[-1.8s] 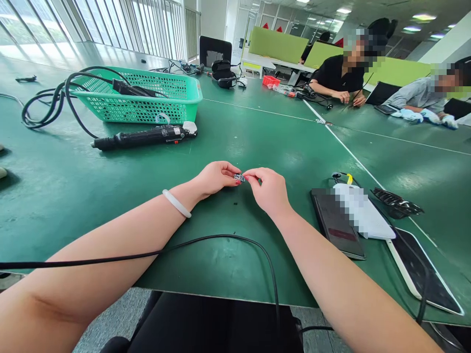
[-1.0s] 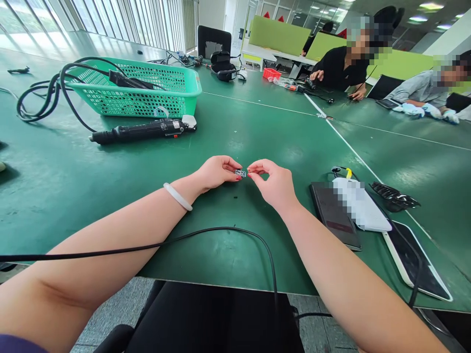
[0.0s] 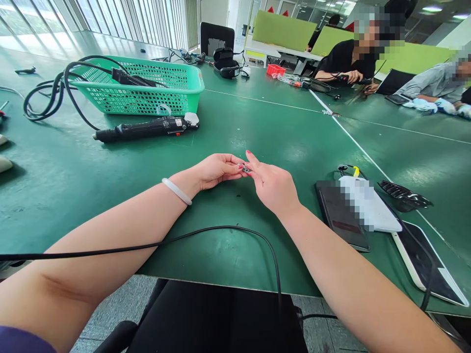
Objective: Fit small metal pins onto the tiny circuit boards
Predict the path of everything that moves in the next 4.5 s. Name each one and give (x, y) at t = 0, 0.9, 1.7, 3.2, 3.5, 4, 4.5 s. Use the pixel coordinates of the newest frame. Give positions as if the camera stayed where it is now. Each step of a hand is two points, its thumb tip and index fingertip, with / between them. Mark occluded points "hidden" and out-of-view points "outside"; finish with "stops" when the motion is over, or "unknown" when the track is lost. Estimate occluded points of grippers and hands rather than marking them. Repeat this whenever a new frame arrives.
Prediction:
left hand: (244, 169)/(245, 167) (249, 178)/(245, 169) (249, 183)/(244, 172) (250, 177)/(246, 169) (249, 176)/(248, 169) (244, 170)/(248, 165) (246, 173)/(251, 166)
right hand: (254, 172)/(244, 154) (256, 174)/(252, 178) (256, 176)/(255, 183) (254, 171)/(250, 175) (251, 172)/(248, 173) (265, 181)/(262, 179) (269, 174)/(262, 179)

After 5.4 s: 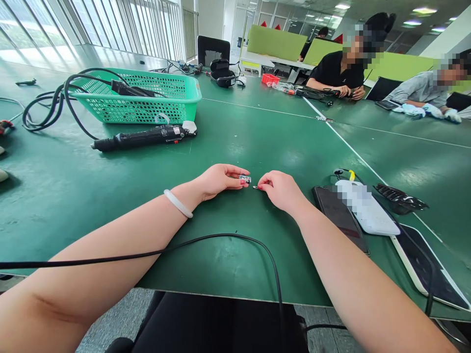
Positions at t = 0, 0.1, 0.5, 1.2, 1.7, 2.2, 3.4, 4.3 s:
tiny circuit board: (245, 178) (246, 180) (246, 182) (246, 180) (251, 168) hidden hidden hidden
left hand: (249, 185)/(250, 175) (249, 187)/(251, 176) (249, 189)/(252, 180) (249, 186)/(252, 176) (248, 184)/(243, 159) (236, 171)/(241, 170) (171, 154)/(171, 151) (232, 171)/(236, 172)
right hand: (262, 184)/(259, 188) (263, 180)/(260, 184) (254, 181)/(250, 184) (250, 185)/(250, 180) (255, 173)/(253, 169) (239, 179)/(240, 174) (261, 173)/(258, 170) (242, 187)/(235, 186)

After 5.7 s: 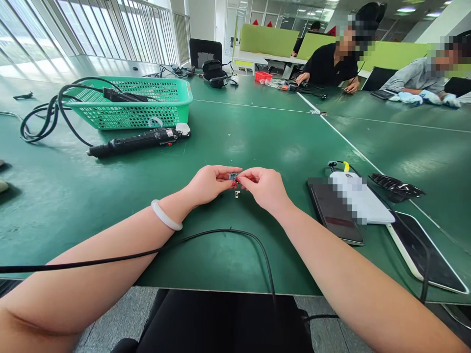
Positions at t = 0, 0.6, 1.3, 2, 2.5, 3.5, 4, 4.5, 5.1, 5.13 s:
tiny circuit board: (233, 177) (235, 177) (235, 177) (225, 169) (229, 175) (227, 172) (225, 173) (234, 182) (232, 176) (230, 172)
left hand: (239, 185)/(242, 171) (241, 185)/(243, 168) (238, 181)/(245, 172) (233, 173)/(227, 169) (237, 183)/(233, 174) (235, 174)/(233, 175) (230, 174)/(229, 170) (237, 184)/(238, 179) (233, 176)/(237, 173) (230, 174)/(234, 170)
right hand: (240, 178)/(238, 181) (242, 176)/(239, 179) (241, 178)/(239, 182) (242, 178)/(237, 183) (242, 175)/(231, 178) (245, 181)/(225, 164) (241, 192)/(238, 191) (248, 175)/(242, 180) (247, 171)/(237, 173) (244, 175)/(236, 176)

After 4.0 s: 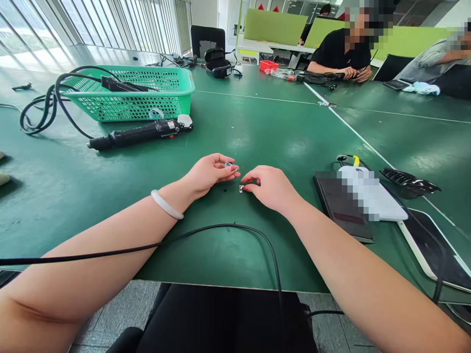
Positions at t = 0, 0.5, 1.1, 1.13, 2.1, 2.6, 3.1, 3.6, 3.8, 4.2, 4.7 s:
tiny circuit board: (229, 166) (238, 176) (237, 169) stops
small metal pin: (241, 189) (241, 189) (241, 189) (241, 189) (241, 189) (241, 189) (241, 189) (242, 187) (243, 186) (244, 185) (246, 176)
left hand: (234, 167)/(233, 163) (241, 178)/(243, 173) (238, 169)/(241, 166) (235, 167)/(238, 163) (239, 165)/(241, 163) (241, 168)/(241, 161) (244, 173)/(247, 164) (232, 169)/(238, 163) (233, 171)/(239, 163) (234, 170)/(238, 162) (241, 177)/(238, 166)
right hand: (245, 186)/(242, 185) (254, 168)/(247, 174) (253, 164)/(242, 166) (249, 168)/(241, 169) (245, 168)/(239, 171) (245, 170)/(242, 178) (245, 170)/(245, 173) (241, 186)/(238, 188) (246, 181)/(241, 183) (252, 180)/(248, 184) (254, 174)/(250, 179)

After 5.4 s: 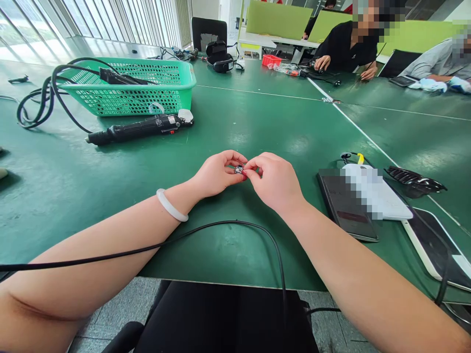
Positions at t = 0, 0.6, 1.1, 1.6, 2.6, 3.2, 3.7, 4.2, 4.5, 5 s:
tiny circuit board: (238, 170) (240, 167) (240, 168) (241, 161) (158, 155) hidden hidden hidden hidden hidden
tiny circuit board: hidden hidden hidden hidden hidden hidden (208, 163) (233, 159) (234, 162) (243, 165)
left hand: (246, 179)/(246, 165) (249, 174)/(245, 162) (247, 177)/(246, 160) (244, 180)/(240, 149) (163, 151)/(156, 150) (160, 158)/(159, 156) (213, 166)/(214, 163) (238, 152)/(242, 149) (236, 161)/(244, 155) (249, 174)/(255, 160)
right hand: (249, 170)/(245, 175) (249, 170)/(246, 167) (248, 172)/(243, 170) (251, 166)/(246, 162) (256, 160)/(253, 158) (259, 158)/(254, 161) (261, 158)/(253, 161) (256, 179)/(251, 171) (250, 177)/(245, 181) (251, 164)/(250, 163)

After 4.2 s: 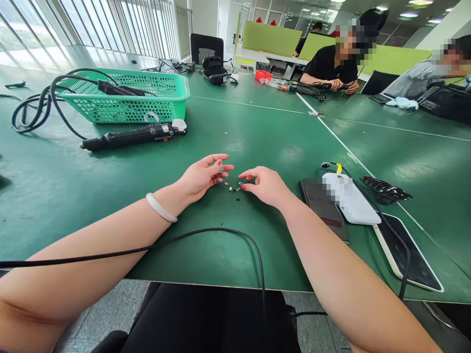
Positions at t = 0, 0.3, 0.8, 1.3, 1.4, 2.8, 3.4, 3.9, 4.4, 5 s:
tiny circuit board: (220, 168) (221, 170) (229, 174) (230, 174) (232, 174) (230, 174) (230, 177) (230, 173) (218, 167) (231, 182)
left hand: (224, 162)/(229, 159) (223, 170)/(231, 164) (234, 182)/(240, 170) (234, 182)/(240, 165) (234, 182)/(240, 165) (235, 184)/(241, 164) (234, 185)/(240, 165) (235, 178)/(240, 166) (223, 169)/(226, 165) (233, 178)/(237, 180)
right hand: (243, 186)/(239, 179) (236, 184)/(232, 188) (236, 173)/(236, 172) (234, 173)/(234, 171) (233, 174)/(235, 173) (235, 171)/(238, 177) (233, 173)/(237, 179) (235, 167)/(238, 176) (229, 190)/(229, 190) (237, 174)/(228, 180)

